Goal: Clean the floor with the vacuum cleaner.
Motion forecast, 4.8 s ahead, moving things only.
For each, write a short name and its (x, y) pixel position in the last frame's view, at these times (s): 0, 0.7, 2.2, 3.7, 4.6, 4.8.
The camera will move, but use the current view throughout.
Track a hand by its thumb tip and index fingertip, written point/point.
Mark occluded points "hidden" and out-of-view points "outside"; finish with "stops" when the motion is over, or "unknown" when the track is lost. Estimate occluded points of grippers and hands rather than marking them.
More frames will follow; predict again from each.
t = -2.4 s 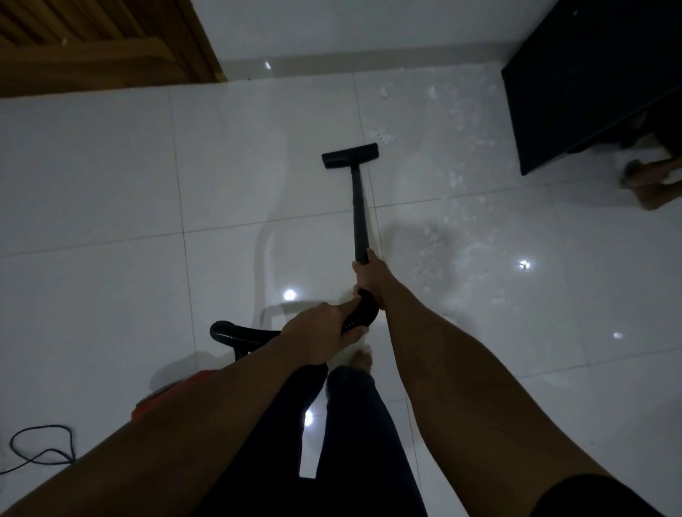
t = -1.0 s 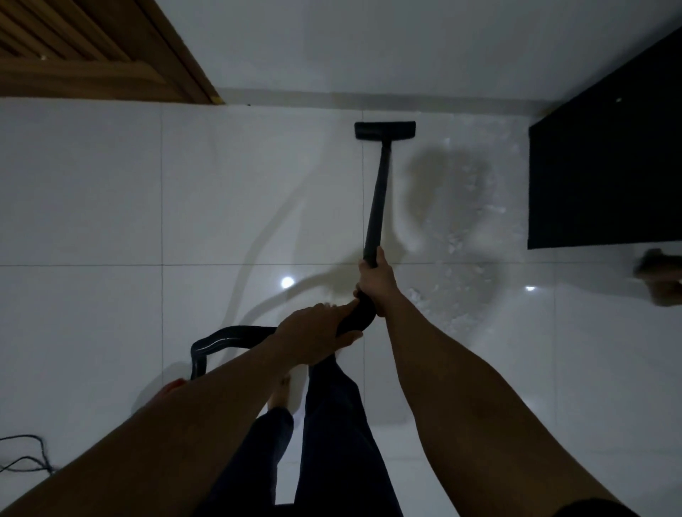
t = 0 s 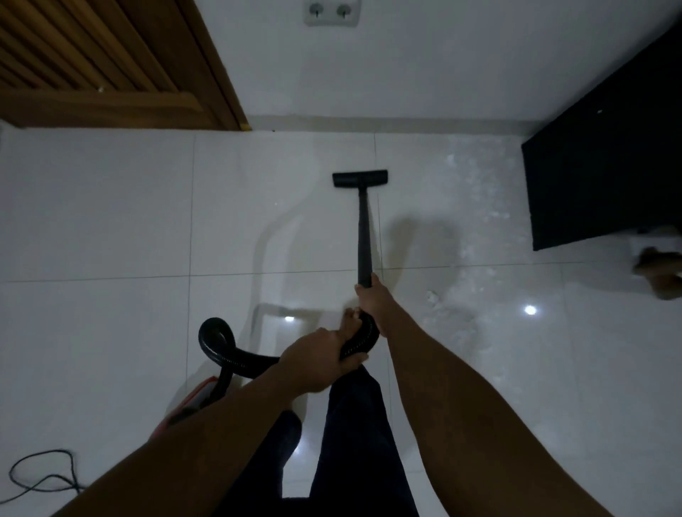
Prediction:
black vacuum hose with wand and floor nozzle: (364, 262) (314, 451) outside outside outside (451, 490)
red and black vacuum cleaner main unit: (190, 407) (190, 407) (190, 407) (190, 407) outside outside
left hand: (364, 352)/(359, 311) outside outside outside outside outside
right hand: (358, 285)/(364, 277) (308, 454)/(314, 443) outside outside outside/(440, 492) (427, 492)/(443, 466)

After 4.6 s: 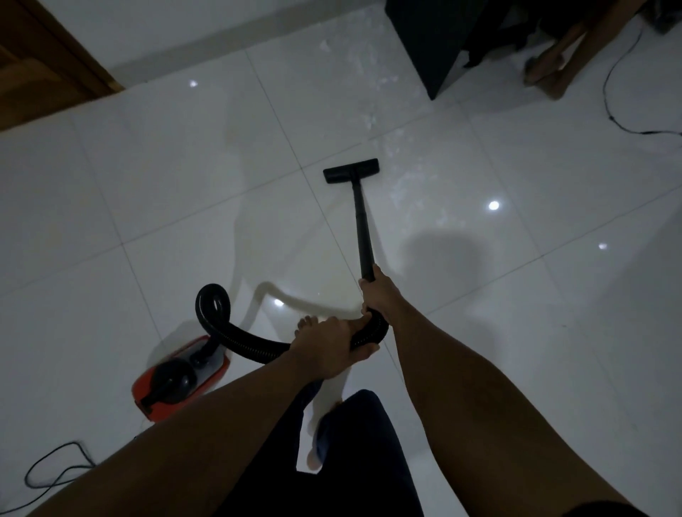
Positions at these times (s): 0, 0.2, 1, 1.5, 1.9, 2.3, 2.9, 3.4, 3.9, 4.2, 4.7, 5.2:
black vacuum hose with wand and floor nozzle: (365, 256) (358, 232) (374, 111) (358, 46) outside outside outside (342, 26) (373, 131) (376, 194) (382, 360) (439, 462)
red and black vacuum cleaner main unit: (179, 379) (175, 357) (224, 221) (229, 131) hidden hidden hidden (209, 105) (243, 211) (235, 283) (213, 426) outside
left hand: (378, 342)/(372, 310) (367, 313)/(365, 284) (397, 166)/(387, 157) (374, 99)/(366, 69) (346, 38)/(337, 31) (340, 30)/(335, 26) (331, 5)/(324, 2) (369, 41)/(354, 72) (415, 181)/(390, 179) (411, 262)/(396, 239) (406, 479)/(396, 446) outside
right hand: (359, 280)/(371, 264) (351, 257)/(365, 241) (371, 141)/(379, 131) (352, 77)/(363, 70) (326, 36)/(338, 33) (337, 19)/(349, 17) (320, 4)/(332, 4) (340, 68)/(350, 60) (372, 165)/(380, 151) (374, 222)/(380, 206) (372, 377)/(374, 364) (419, 467)/(423, 439)

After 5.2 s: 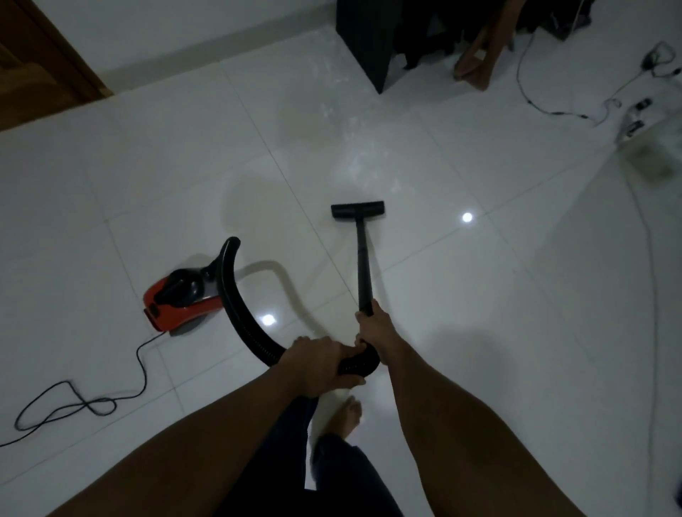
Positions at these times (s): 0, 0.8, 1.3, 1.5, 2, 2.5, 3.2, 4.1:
black vacuum hose with wand and floor nozzle: (364, 291) (375, 320) (360, 253) (365, 238) (388, 181) (379, 139) (339, 64) outside
red and black vacuum cleaner main unit: (184, 298) (192, 300) (192, 300) (192, 300) (192, 300) (192, 300) (224, 118) hidden
left hand: (367, 379)/(361, 350) (371, 408)/(372, 370) (359, 319)/(357, 290) (367, 300)/(364, 278) (407, 227)/(397, 210) (400, 180)/(391, 170) (355, 89)/(349, 88) (338, 9)/(334, 22)
right hand: (355, 313)/(362, 301) (364, 341)/(371, 329) (351, 276)/(355, 270) (356, 262)/(359, 258) (381, 205)/(386, 199) (375, 163)/(382, 156) (339, 88)/(347, 84) (324, 21)/(330, 21)

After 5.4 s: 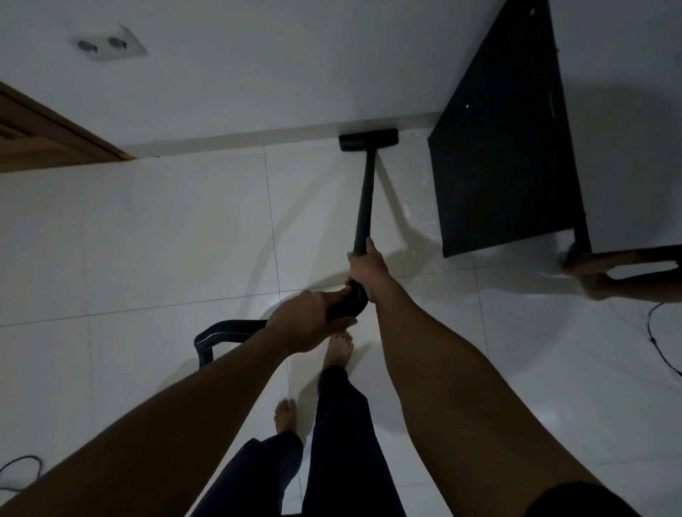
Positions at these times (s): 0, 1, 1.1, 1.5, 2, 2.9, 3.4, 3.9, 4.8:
black vacuum hose with wand and floor nozzle: (363, 228) (327, 304) (318, 328) (276, 462) outside outside outside outside outside
red and black vacuum cleaner main unit: hidden (146, 444) (143, 451) (122, 498) outside outside outside outside outside
left hand: (353, 314)/(351, 282) (315, 413)/(317, 377) (303, 443)/(309, 403) outside outside outside outside outside outside
right hand: (346, 252)/(366, 236) (322, 331)/(341, 307) (313, 351)/(333, 327) (273, 456)/(296, 431) outside outside outside outside outside

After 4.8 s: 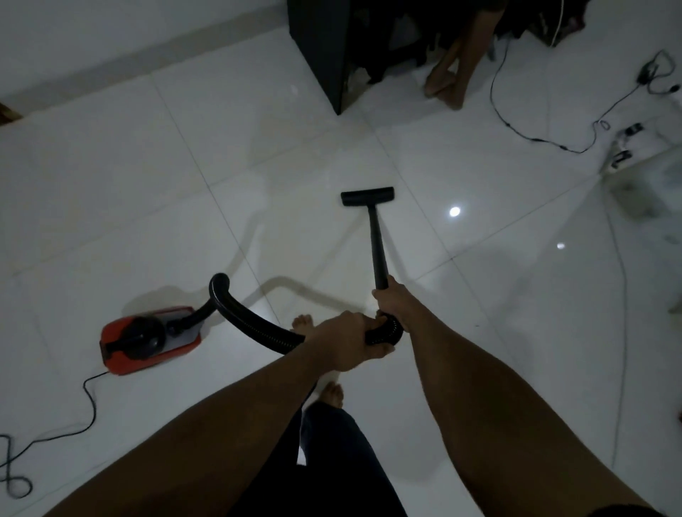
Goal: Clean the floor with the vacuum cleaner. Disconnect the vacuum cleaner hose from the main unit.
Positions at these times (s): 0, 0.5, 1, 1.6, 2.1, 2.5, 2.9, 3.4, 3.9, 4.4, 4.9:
black vacuum hose with wand and floor nozzle: (380, 269) (341, 201) (336, 141) (335, 66) (304, 15) outside outside outside outside (104, 64) outside
red and black vacuum cleaner main unit: (149, 339) (150, 325) (150, 325) (196, 143) (164, 73) (143, 40) (123, 10) (121, 155) (148, 255) (146, 307) (146, 307)
left hand: (391, 344)/(381, 334) (347, 262)/(342, 256) (357, 184)/(348, 179) (358, 93)/(349, 99) (323, 42)/(301, 23) outside outside outside outside (87, 42)/(75, 49) outside
right hand: (373, 290)/(379, 281) (339, 226)/(344, 222) (334, 172)/(342, 164) (331, 102)/(340, 96) (303, 49)/(313, 47) (271, 12)/(283, 10) (259, 5)/(273, 5) (246, 9)/(257, 12) (218, 26)/(228, 42) (99, 80)/(111, 89) outside

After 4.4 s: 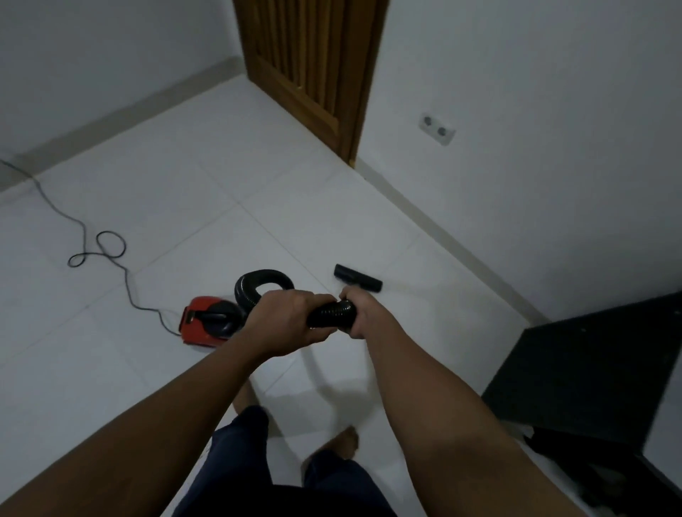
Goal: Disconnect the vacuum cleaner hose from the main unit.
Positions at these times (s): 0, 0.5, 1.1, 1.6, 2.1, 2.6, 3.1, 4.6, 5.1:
black vacuum hose with wand and floor nozzle: (341, 312) (210, 220) (166, 160) (155, 133) (134, 147) (115, 177) (151, 153) (176, 211) (184, 229)
red and black vacuum cleaner main unit: (213, 321) (213, 321) (173, 311) (184, 326) stops
left hand: (334, 324)/(334, 305) (192, 224)/(193, 205) (145, 153)/(137, 135) (129, 109)/(113, 89) (105, 114)/(94, 92) (40, 164)/(28, 153) (91, 203)/(83, 197) (167, 346)/(166, 302) (167, 343)/(167, 304)
right hand: (337, 299)/(336, 304) (210, 216)/(210, 223) (174, 164)/(173, 184) (153, 158)/(170, 169) (137, 166)/(151, 181) (116, 194)/(135, 199) (152, 222)/(168, 225) (176, 250)/(190, 251) (176, 249)/(190, 250)

